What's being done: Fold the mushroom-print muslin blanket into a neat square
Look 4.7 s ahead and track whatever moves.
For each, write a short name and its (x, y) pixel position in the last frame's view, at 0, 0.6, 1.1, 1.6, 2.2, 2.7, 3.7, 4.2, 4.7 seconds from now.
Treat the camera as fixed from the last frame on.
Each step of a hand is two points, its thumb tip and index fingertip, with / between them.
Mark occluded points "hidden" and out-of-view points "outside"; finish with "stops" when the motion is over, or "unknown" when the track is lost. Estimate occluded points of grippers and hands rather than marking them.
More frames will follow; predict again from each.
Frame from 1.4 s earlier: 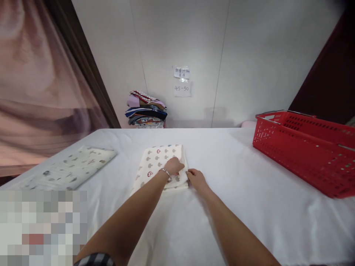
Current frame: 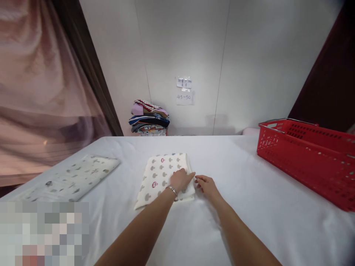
left hand: (193, 173)/(186, 176) (172, 160)/(171, 156) (172, 160)/(171, 156) (167, 155)/(165, 154) (159, 154)/(158, 155) (158, 155)/(156, 157) (176, 171)/(175, 164) (177, 174)/(177, 167) (178, 174)/(178, 167)
right hand: (196, 179)/(194, 177) (186, 158)/(187, 153) (185, 158)/(185, 151) (185, 153)/(187, 151) (184, 156)/(189, 149) (184, 154)/(186, 148) (187, 166)/(191, 157) (185, 160)/(189, 151) (172, 159)/(174, 151)

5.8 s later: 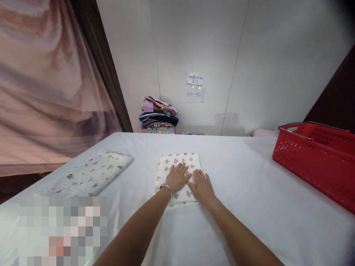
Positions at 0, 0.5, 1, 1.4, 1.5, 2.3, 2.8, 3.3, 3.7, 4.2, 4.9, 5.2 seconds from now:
folded mushroom-print blanket: (179, 178) (180, 177) (179, 178) (171, 183) (172, 183) (172, 183) (171, 186) (181, 183) stops
left hand: (189, 175)/(189, 167) (196, 200)/(196, 182) (176, 197)/(189, 185) (151, 206)/(169, 194) (152, 210)/(168, 192) unknown
right hand: (188, 182)/(191, 171) (205, 174)/(205, 168) (203, 174)/(205, 168) (202, 174)/(203, 168) (204, 174)/(205, 168) (196, 160)/(197, 156) (189, 168)/(192, 165) (204, 182)/(211, 187) (202, 178)/(205, 180) (194, 179)/(195, 167) (188, 178)/(189, 170) (185, 179)/(188, 170)

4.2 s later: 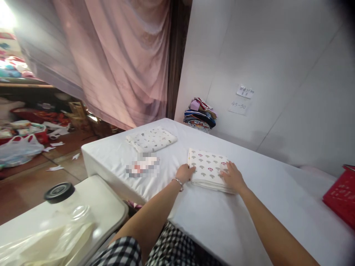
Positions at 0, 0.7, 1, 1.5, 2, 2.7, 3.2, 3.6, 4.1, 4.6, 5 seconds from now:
left hand: (194, 168)/(191, 172) (195, 168)/(191, 171) (196, 168)/(191, 170) (194, 158)/(192, 163) (192, 156)/(191, 162) (195, 158)/(193, 163) (196, 157)/(193, 162) (195, 157)/(191, 161) stops
right hand: (223, 172)/(227, 164) (219, 169)/(220, 165) (215, 169)/(218, 164) stops

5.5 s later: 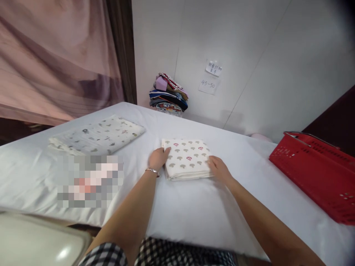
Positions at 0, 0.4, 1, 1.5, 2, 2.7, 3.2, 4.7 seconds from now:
left hand: (170, 148)/(166, 155) (166, 150)/(162, 149) (172, 176)/(175, 172) (185, 174)/(186, 171) (189, 171)/(190, 169) (191, 170)/(189, 172) (192, 173)/(192, 172) (192, 170)/(189, 173)
right hand: (210, 161)/(208, 158) (211, 165)/(208, 160) (210, 173)/(205, 168) (208, 172)/(204, 168) stops

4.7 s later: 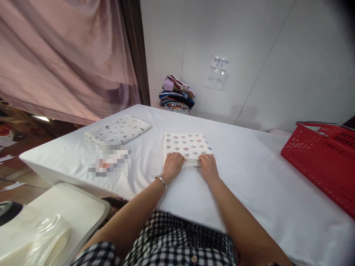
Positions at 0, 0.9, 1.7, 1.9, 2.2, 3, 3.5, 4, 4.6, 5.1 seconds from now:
left hand: (185, 159)/(184, 161) (186, 161)/(186, 161) (186, 162)/(185, 161) (187, 160)/(185, 160) (187, 160)/(184, 160) (186, 161)/(186, 159) stops

